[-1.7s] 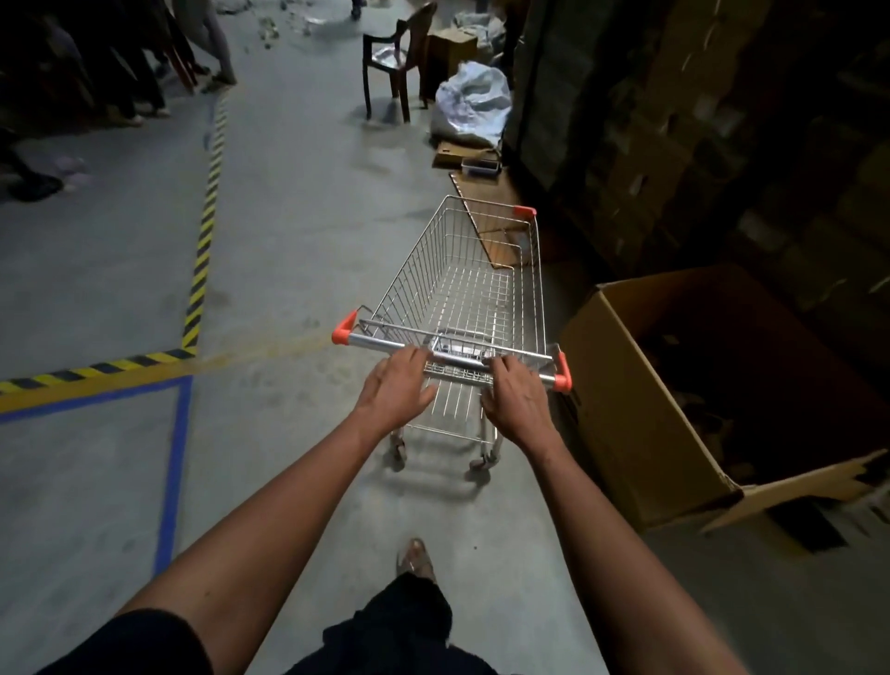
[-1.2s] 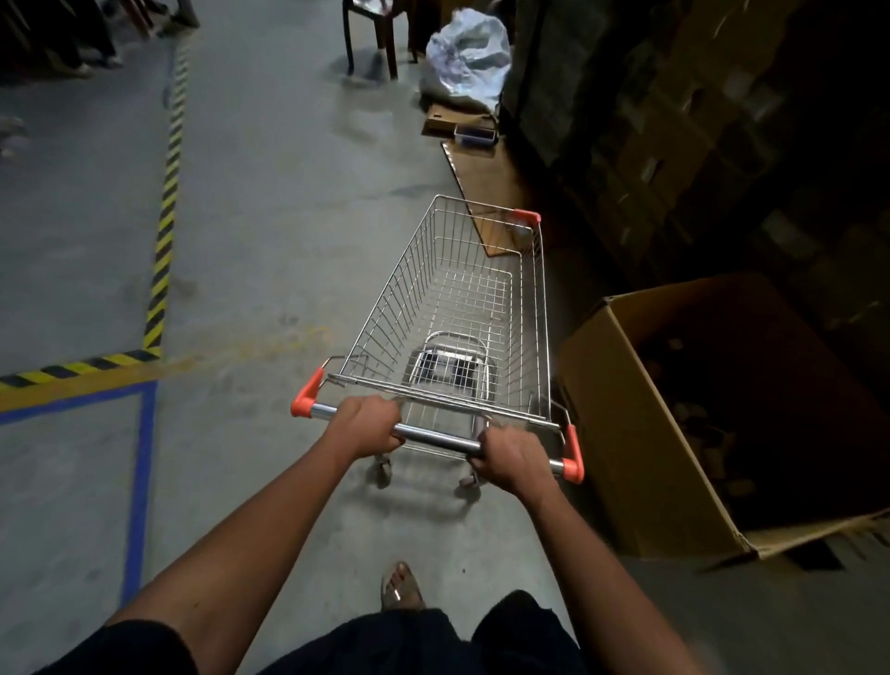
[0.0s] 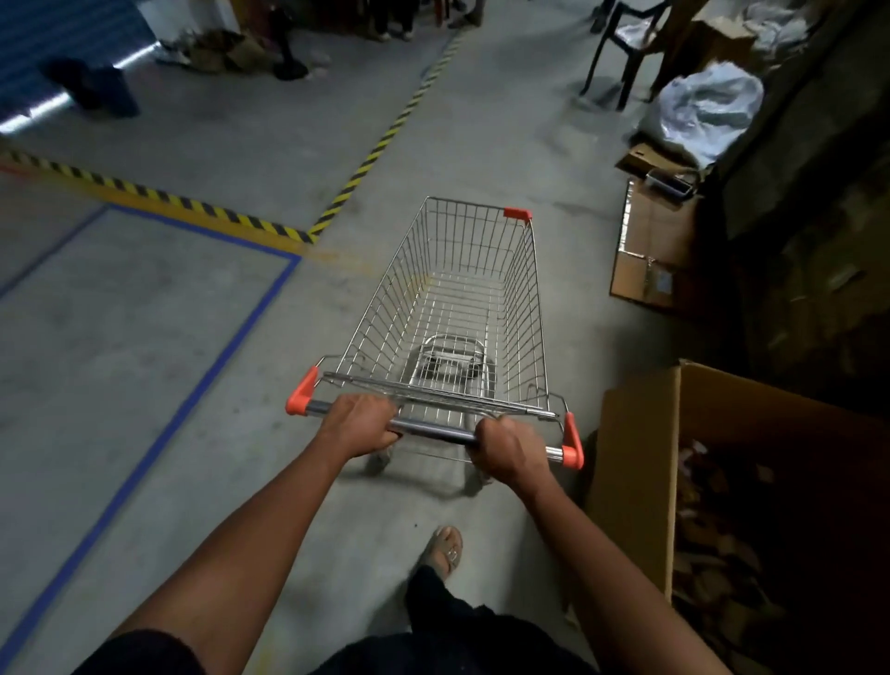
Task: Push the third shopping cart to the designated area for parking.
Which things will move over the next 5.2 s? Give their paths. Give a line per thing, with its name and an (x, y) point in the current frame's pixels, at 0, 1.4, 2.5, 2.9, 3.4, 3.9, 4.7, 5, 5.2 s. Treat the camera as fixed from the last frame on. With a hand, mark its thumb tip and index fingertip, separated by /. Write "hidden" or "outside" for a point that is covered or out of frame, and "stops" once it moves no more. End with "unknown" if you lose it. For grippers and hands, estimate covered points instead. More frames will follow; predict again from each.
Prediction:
wire shopping cart with one orange front corner: (453, 331) outside outside outside outside outside outside outside outside
left hand: (396, 430)/(384, 419) outside outside outside outside outside outside outside outside
right hand: (472, 435)/(488, 439) outside outside outside outside outside outside outside outside

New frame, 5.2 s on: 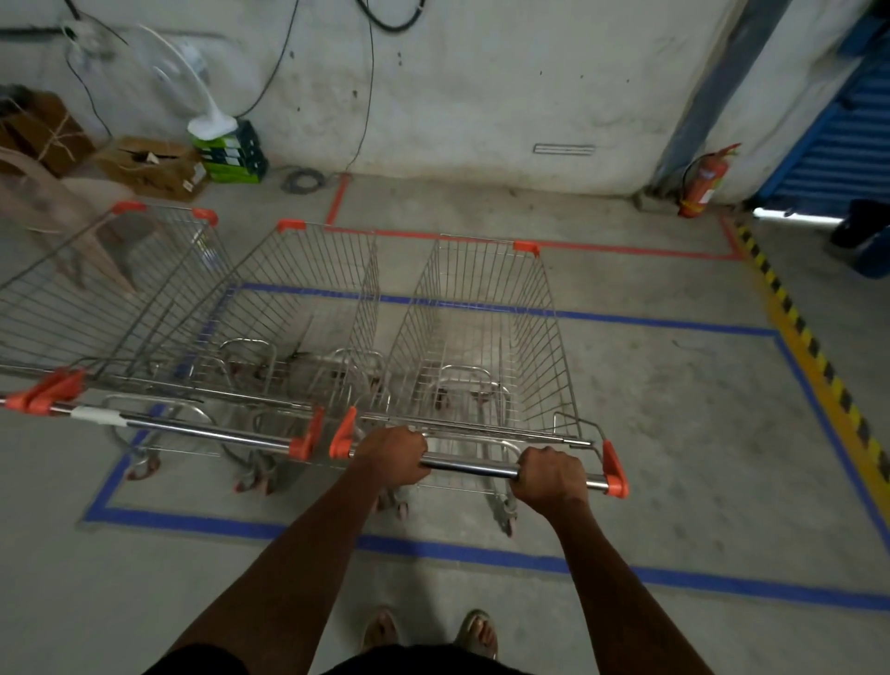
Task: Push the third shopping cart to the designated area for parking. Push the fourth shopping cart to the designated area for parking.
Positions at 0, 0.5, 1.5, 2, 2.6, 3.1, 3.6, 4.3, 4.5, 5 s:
wire shopping cart with one orange front corner: (476, 359) (472, 360) (469, 359) (471, 370) (452, 423) stops
left hand: (428, 466)/(413, 456) (416, 469)/(404, 458) (409, 471)/(403, 455) (370, 446)/(369, 427) outside outside outside unknown
right hand: (514, 468)/(530, 468) (505, 472)/(520, 475) (468, 468)/(507, 484) (433, 430)/(440, 430) (233, 543)/(241, 539) outside outside unknown

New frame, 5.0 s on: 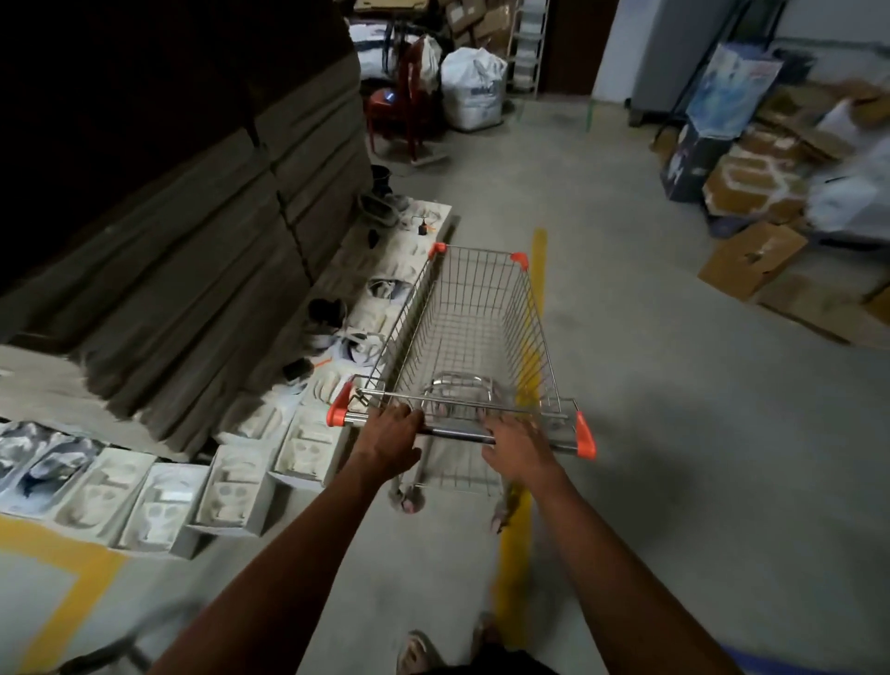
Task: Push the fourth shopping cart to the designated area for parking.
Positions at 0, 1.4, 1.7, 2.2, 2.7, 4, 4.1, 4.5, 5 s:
wire shopping cart with small orange corner caps: (466, 355) (519, 539) outside outside outside hidden hidden hidden hidden
left hand: (419, 451)/(417, 423) (466, 671)/(450, 652) outside outside outside unknown
right hand: (486, 446)/(484, 425) outside outside outside unknown

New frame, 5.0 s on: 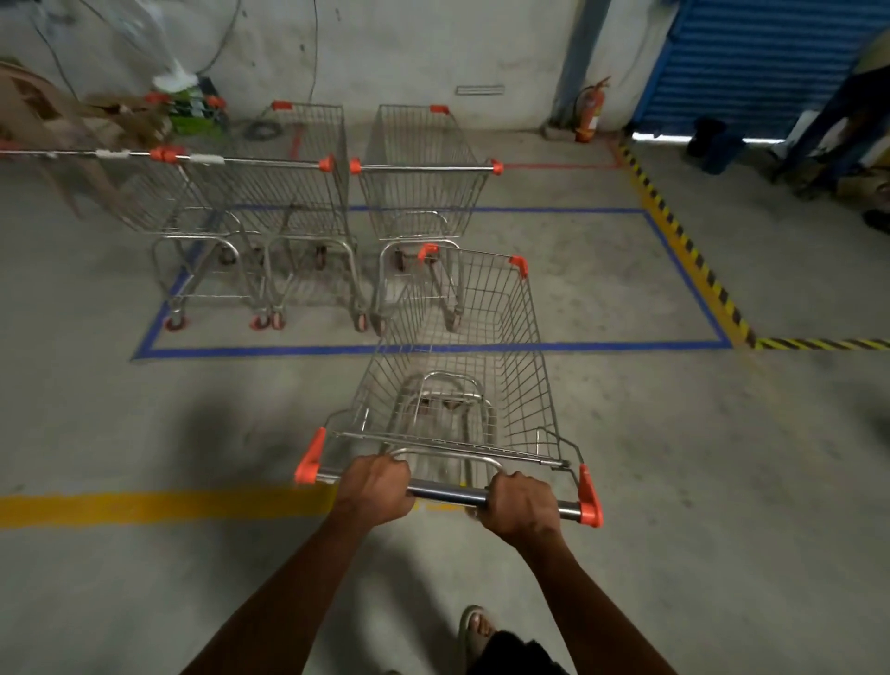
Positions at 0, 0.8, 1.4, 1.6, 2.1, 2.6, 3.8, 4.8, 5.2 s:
wire shopping cart with small orange corner caps: (459, 376) (550, 308) (588, 245) (589, 221) (593, 180) (588, 151) (560, 126) (560, 125) (572, 114)
left hand: (404, 494)/(392, 482) (502, 389)/(489, 384) (567, 314)/(553, 314) (576, 289)/(564, 287) (585, 239)/(574, 240) (587, 201)/(574, 205) (557, 171)/(546, 174) (553, 172)/(546, 173) (560, 156)/(551, 152)
right hand: (474, 498)/(497, 492) (556, 394)/(578, 403) (614, 311)/(629, 319) (624, 284)/(634, 287) (628, 236)/(634, 237) (623, 196)/(628, 197) (591, 169)/(597, 171) (585, 168)/(593, 171) (585, 139)/(591, 159)

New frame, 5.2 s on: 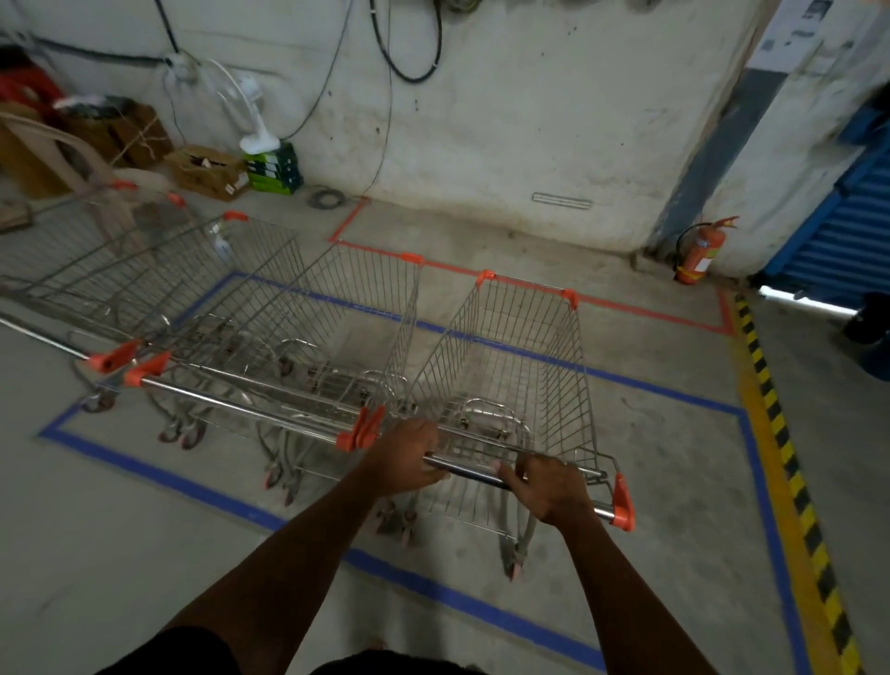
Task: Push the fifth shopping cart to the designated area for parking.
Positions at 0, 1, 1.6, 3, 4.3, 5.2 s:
left hand: (446, 469)/(435, 452) outside unknown
right hand: (495, 459)/(519, 479) outside outside unknown

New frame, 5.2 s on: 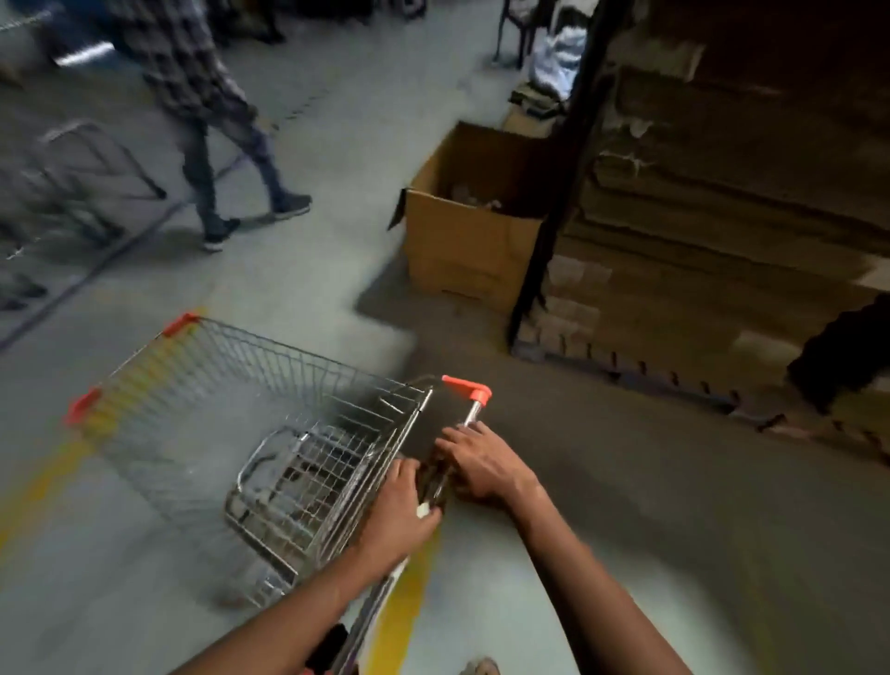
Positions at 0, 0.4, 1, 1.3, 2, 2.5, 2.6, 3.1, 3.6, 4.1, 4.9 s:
wire shopping cart with white handle label: (285, 452) (296, 465) (265, 432) (239, 425) (230, 386) (216, 345) (209, 339) (167, 286) (174, 234) (189, 185) (202, 131)
left hand: (437, 509)/(422, 478) (432, 509)/(418, 498) (380, 475)/(374, 468) (336, 482)/(316, 483) (259, 483)/(246, 482) (187, 439)/(180, 436) (176, 425)/(170, 422) (129, 326)/(122, 328) (112, 252)/(106, 254) (133, 184)/(129, 189) (182, 111)/(177, 115)
right hand: (450, 481)/(443, 453) (442, 481)/(451, 462) (394, 442)/(407, 429) (363, 435)/(370, 426) (301, 427)/(313, 428) (230, 407)/(250, 396) (215, 397)/(239, 385) (166, 302)/(177, 298) (147, 236)/(164, 241) (158, 174)/(175, 176) (201, 98)/(211, 103)

